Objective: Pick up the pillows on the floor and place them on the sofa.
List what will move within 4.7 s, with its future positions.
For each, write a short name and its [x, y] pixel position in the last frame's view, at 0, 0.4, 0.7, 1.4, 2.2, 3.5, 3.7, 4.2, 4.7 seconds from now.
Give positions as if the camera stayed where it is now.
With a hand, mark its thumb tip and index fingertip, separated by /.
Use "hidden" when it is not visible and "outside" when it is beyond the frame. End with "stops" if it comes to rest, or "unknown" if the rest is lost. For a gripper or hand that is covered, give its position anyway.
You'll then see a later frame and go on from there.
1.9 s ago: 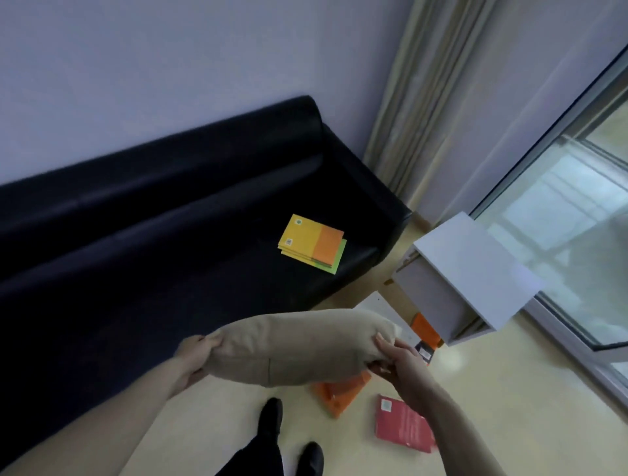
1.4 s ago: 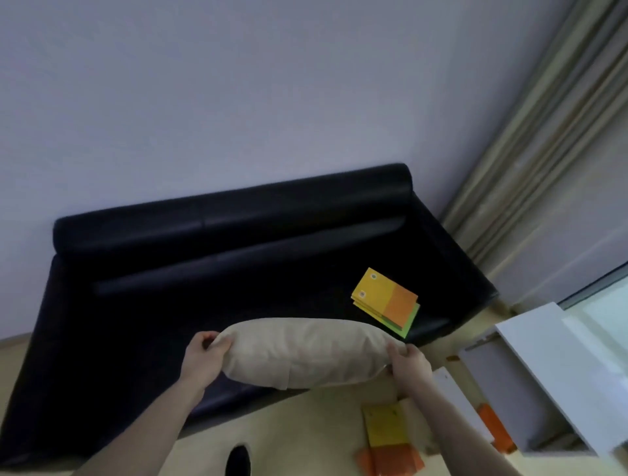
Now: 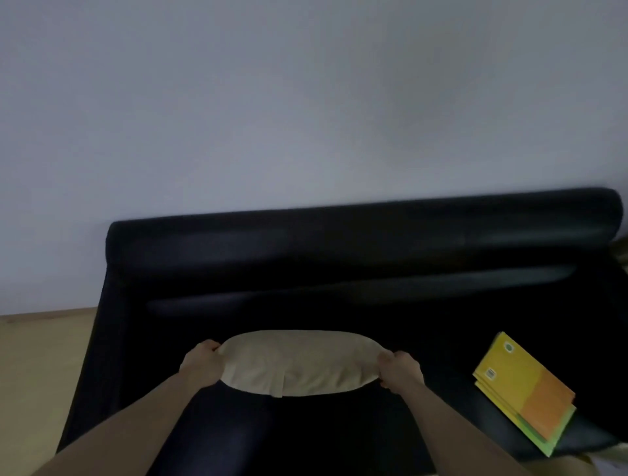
rectangular beige pillow: [300, 362] [284, 336] [282, 342] [289, 367] [286, 381] [269, 348] stops
left hand: [219, 353]/[218, 345] [225, 363]/[227, 343] [243, 357]/[249, 346] [274, 386]/[265, 366] [238, 355]/[222, 342] outside outside outside unknown
right hand: [384, 361]/[385, 366] [339, 342]/[348, 329] [343, 361]/[348, 343] [359, 427]/[373, 403] [328, 354]/[352, 361] outside outside outside unknown

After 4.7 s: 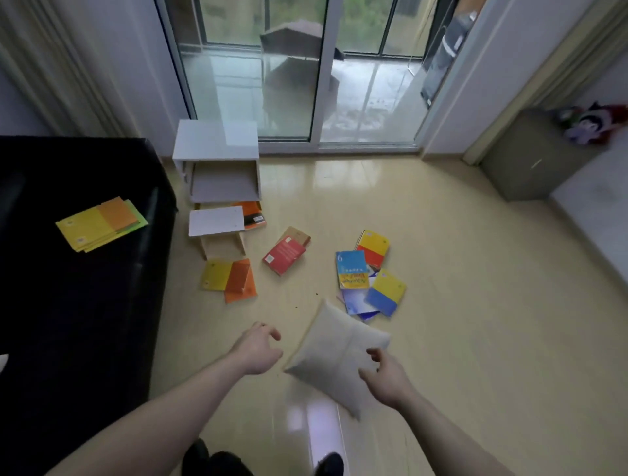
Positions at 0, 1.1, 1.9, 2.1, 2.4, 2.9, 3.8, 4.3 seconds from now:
square beige pillow with seam: [337, 355] [337, 355] [345, 350] [343, 342] [347, 327] [306, 313] [124, 274] [63, 247]
left hand: [279, 353]/[280, 340] [331, 312]/[325, 312] [332, 339]/[323, 339] [325, 346]/[315, 348] [338, 345]/[325, 348] [274, 354]/[256, 356] [47, 320]/[43, 322] outside
right hand: [361, 374]/[370, 355] [388, 314]/[389, 310] [364, 326]/[370, 337] [365, 327]/[371, 331] [375, 297]/[376, 295] [331, 277]/[327, 264] [132, 223]/[142, 208] [56, 182]/[67, 174]

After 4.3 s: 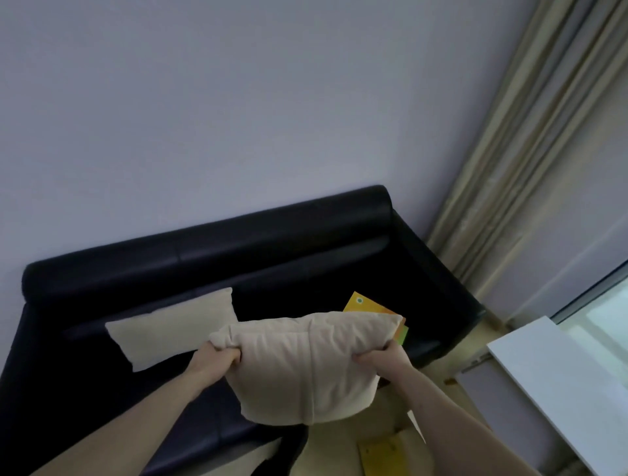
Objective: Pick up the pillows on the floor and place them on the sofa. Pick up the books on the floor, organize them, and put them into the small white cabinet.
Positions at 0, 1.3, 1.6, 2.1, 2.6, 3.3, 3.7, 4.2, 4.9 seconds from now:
square beige pillow with seam: [307, 366] [303, 274] [305, 277] [304, 273] stops
left hand: [238, 361]/[236, 360] [256, 248]/[259, 254] [262, 252]/[260, 256] [279, 264]/[277, 251] [309, 284]/[310, 275] [422, 453]/[425, 443] [425, 439]/[425, 433] [431, 434]/[430, 432] [387, 450]/[385, 444]
right hand: [350, 354]/[371, 342] [330, 238]/[347, 238] [332, 237]/[346, 236] [336, 234]/[347, 224] [364, 279]/[380, 265] outside outside outside outside

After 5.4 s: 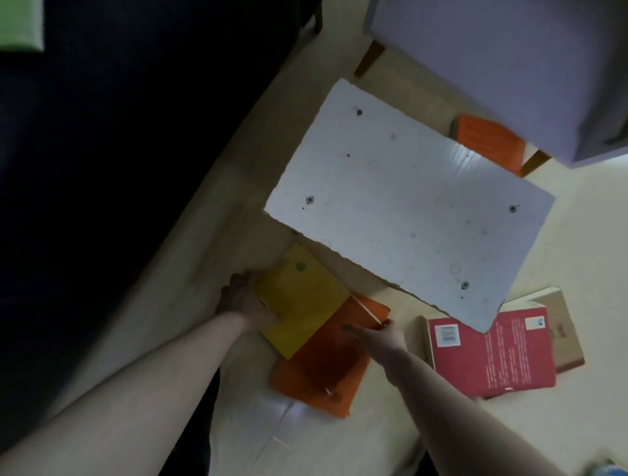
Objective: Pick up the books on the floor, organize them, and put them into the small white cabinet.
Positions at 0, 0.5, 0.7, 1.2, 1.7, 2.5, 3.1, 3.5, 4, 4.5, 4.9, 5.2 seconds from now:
yellow and brown book: [312, 319] [323, 349] [326, 366] [484, 451] [569, 436] outside outside [586, 363] [531, 333] outside outside outside
plain orange book: [322, 388] [301, 405] [318, 447] outside outside outside outside outside outside stops
small white stool: [410, 204] [410, 204] [410, 204] [401, 197] [389, 262] outside outside hidden hidden hidden hidden hidden
left hand: [283, 315]/[262, 273] [285, 339]/[272, 303] [259, 321]/[255, 281] [404, 208]/[414, 97] [435, 263]/[411, 204] outside outside/[588, 410] outside/[614, 264] outside unknown
right hand: [341, 328]/[370, 326] [353, 354]/[365, 345] [354, 379]/[369, 367] [602, 473]/[607, 467] outside outside outside outside outside outside outside outside

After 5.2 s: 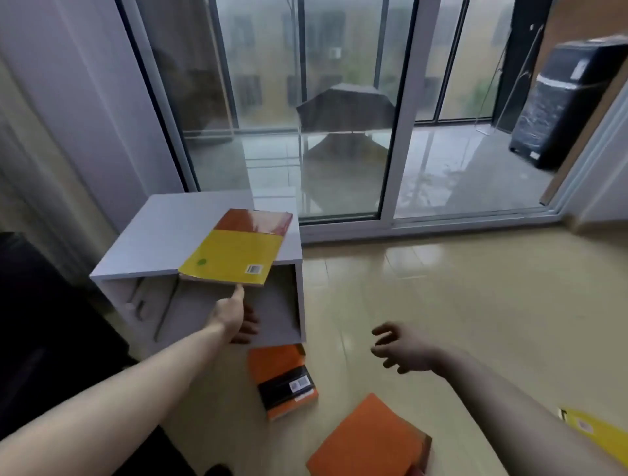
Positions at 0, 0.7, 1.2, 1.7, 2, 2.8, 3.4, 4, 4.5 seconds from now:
plain orange book: [370, 444] [371, 453] [376, 473] outside [409, 467] [251, 223] [250, 218] [242, 216] [242, 216]
red book: outside outside outside outside outside [251, 264] [245, 256] [241, 258] [241, 258]
orange book with black band: [283, 380] [283, 380] [283, 380] [283, 380] [283, 380] [283, 380] [283, 380] [282, 384] [278, 393]
tan book: [424, 453] [424, 453] [424, 453] [424, 453] [424, 453] [424, 453] [424, 453] [384, 471] outside
left hand: [238, 285]/[252, 314] outside/[334, 444] outside/[343, 463] outside/[353, 467] outside/[379, 443] [237, 214]/[229, 223] [239, 220]/[214, 200] [284, 390]/[277, 386] [291, 394]/[275, 405]
right hand: [375, 351]/[376, 337] [406, 402]/[406, 391] [420, 408]/[419, 398] [433, 411]/[432, 402] [428, 378]/[427, 370] [380, 321]/[378, 322] [370, 375]/[377, 365] [383, 451]/[418, 444] [387, 473]/outside

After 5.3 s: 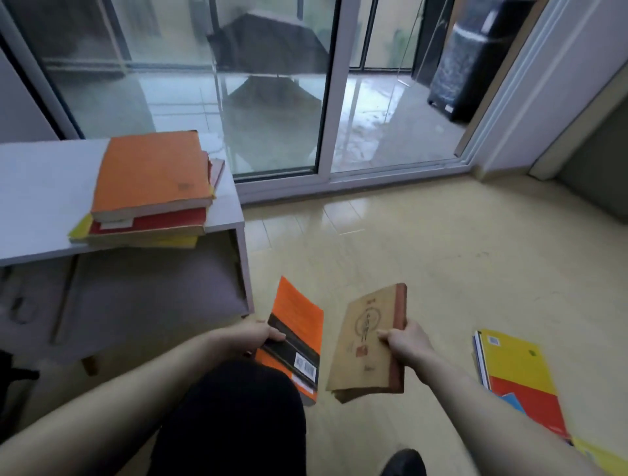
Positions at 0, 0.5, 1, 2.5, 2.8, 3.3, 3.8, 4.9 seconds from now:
orange book with black band: [292, 340] [224, 150] [103, 187] hidden hidden hidden hidden hidden
tan book: [369, 342] [348, 151] [158, 48] hidden hidden hidden hidden hidden
blue and yellow English textbook: [511, 402] [511, 402] [511, 402] [511, 402] [526, 460] [509, 459] outside outside
left hand: [282, 337]/[278, 341] [168, 123]/[175, 147] [57, 181]/[69, 201] [526, 370]/[521, 363] [488, 395]/[484, 386] [481, 400]/[479, 393] [497, 414]/[496, 408] [522, 404]/[492, 401]
right hand: [379, 333]/[389, 327] [355, 149]/[365, 149] [205, 67]/[216, 76] [557, 457]/[567, 448] outside outside outside outside

